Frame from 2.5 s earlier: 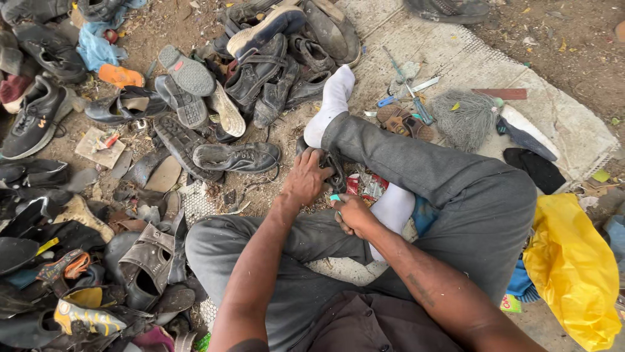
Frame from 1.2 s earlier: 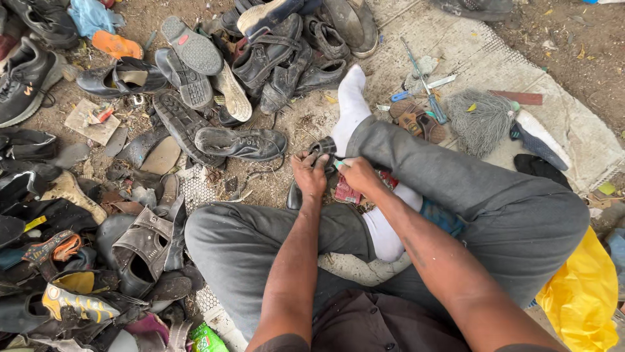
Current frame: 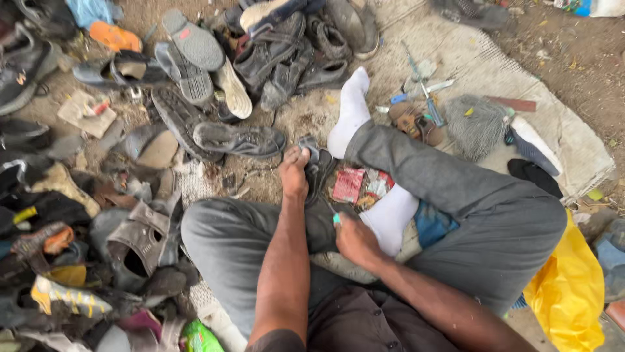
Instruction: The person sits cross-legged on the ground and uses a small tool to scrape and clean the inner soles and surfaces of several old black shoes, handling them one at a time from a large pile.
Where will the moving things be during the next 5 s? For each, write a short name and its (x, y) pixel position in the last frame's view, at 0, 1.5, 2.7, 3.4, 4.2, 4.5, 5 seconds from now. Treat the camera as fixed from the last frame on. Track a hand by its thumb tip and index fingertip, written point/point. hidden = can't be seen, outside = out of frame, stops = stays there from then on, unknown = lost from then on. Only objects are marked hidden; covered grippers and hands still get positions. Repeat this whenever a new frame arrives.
knife with teal handle: (336, 217) (345, 197) (337, 187) (330, 187) (363, 201) (342, 198) (353, 184)
black strapped shoe upper: (314, 164) (324, 150) (290, 167) (285, 175) (244, 203) (294, 175) (84, 201)
black shoe sole: (314, 178) (329, 168) (324, 170) stops
left hand: (305, 151)/(301, 146) (335, 169)/(334, 169) (314, 178)/(300, 180) (306, 175)/(299, 186) (275, 202)/(273, 207) (314, 172)/(296, 176) (115, 190)/(116, 189)
right hand: (339, 224)/(341, 221) (343, 204)/(346, 208) (345, 190)/(342, 174) (338, 197)/(328, 183) (369, 219)/(356, 208) (348, 205)/(343, 190) (342, 199)/(346, 199)

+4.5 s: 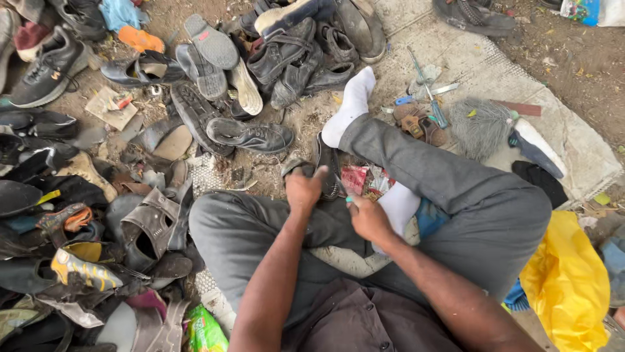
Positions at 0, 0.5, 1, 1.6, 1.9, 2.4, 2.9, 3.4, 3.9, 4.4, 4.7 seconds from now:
knife with teal handle: (347, 197) (358, 184) (346, 186) outside (372, 173) (356, 176) (361, 179) (351, 176) (336, 178) (337, 180) (345, 178)
black strapped shoe upper: (301, 172) (103, 183) hidden hidden hidden hidden hidden hidden hidden hidden hidden
black shoe sole: (327, 164) (327, 164) (320, 186) hidden hidden hidden hidden hidden hidden hidden hidden
dusty gray-black lace-up shoe: (250, 136) (250, 136) (250, 136) (252, 134) (283, 146) (290, 153) (302, 156) (314, 144) (304, 147) (313, 148) (309, 148)
left hand: (321, 170)/(303, 173) (132, 175)/(133, 174) (199, 156)/(200, 149) (243, 141)/(235, 127) (287, 157)/(274, 152) (306, 181)/(278, 163) (302, 187)/(293, 165) (307, 164)/(302, 153) (307, 172)/(296, 157) (300, 168)/(304, 154) (306, 174)/(299, 159)
right hand: (352, 204)/(348, 189) (346, 197)/(351, 198) (332, 201)/(336, 193) (464, 23)/(464, 21) (363, 177)/(363, 186) (351, 184)/(357, 194) (357, 187)/(361, 199) (352, 184)/(357, 187) (337, 188)/(339, 180) (339, 188)/(342, 182) (344, 187)/(347, 180)

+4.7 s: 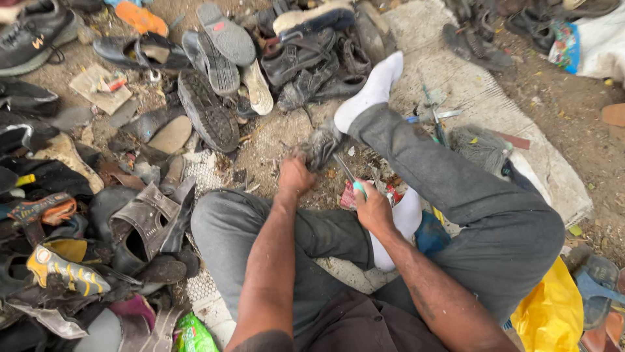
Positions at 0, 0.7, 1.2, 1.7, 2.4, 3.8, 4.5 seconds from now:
knife with teal handle: (354, 182) (322, 156) (339, 169) (334, 178) (337, 170) (337, 128) (339, 136)
dusty gray-black lace-up shoe: (318, 150) (316, 148) (317, 147) (313, 150) (316, 150) (300, 152) (299, 158)
left hand: (314, 175)/(308, 159) (311, 170)/(304, 166) (315, 171)/(311, 163) (320, 172)/(312, 161) (322, 171)/(316, 157) (334, 152)/(308, 128) (336, 157)/(312, 135)
right hand: (354, 191)/(356, 185) (323, 162)/(328, 162) (340, 180)/(344, 176) (337, 185)/(339, 174) (337, 181)/(338, 172) (342, 136)/(340, 123) (344, 145)/(342, 131)

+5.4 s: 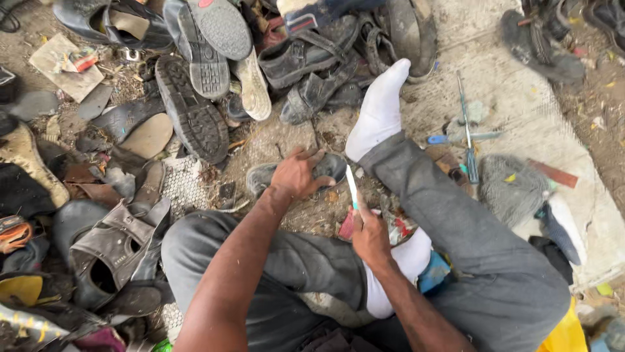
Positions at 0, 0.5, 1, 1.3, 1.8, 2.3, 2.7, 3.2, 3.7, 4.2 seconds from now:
knife with teal handle: (353, 198) (366, 190) (349, 187) (350, 194) (346, 179) (343, 177) (340, 176) (338, 187) (337, 179) (335, 185)
dusty gray-black lace-up shoe: (296, 174) (294, 168) (295, 168) (297, 166) (295, 161) (299, 160) (303, 163) (308, 158) stops
left hand: (334, 186)/(319, 150) (330, 192)/(328, 154) (333, 179)/(321, 144) (334, 176)/(321, 145) (332, 165)/(320, 140) (335, 156)/(317, 134) (329, 144)/(311, 134) (321, 134)/(305, 136) (340, 142)/(297, 129) (337, 149)/(306, 142)
right hand: (356, 211)/(359, 190) (374, 198)/(366, 185) (350, 199)/(354, 181) (351, 208)/(355, 185) (347, 195)/(350, 173) (344, 196)/(347, 169) (346, 197)/(343, 176) (339, 197)/(343, 179) (336, 187)/(336, 197) (331, 191)/(331, 201)

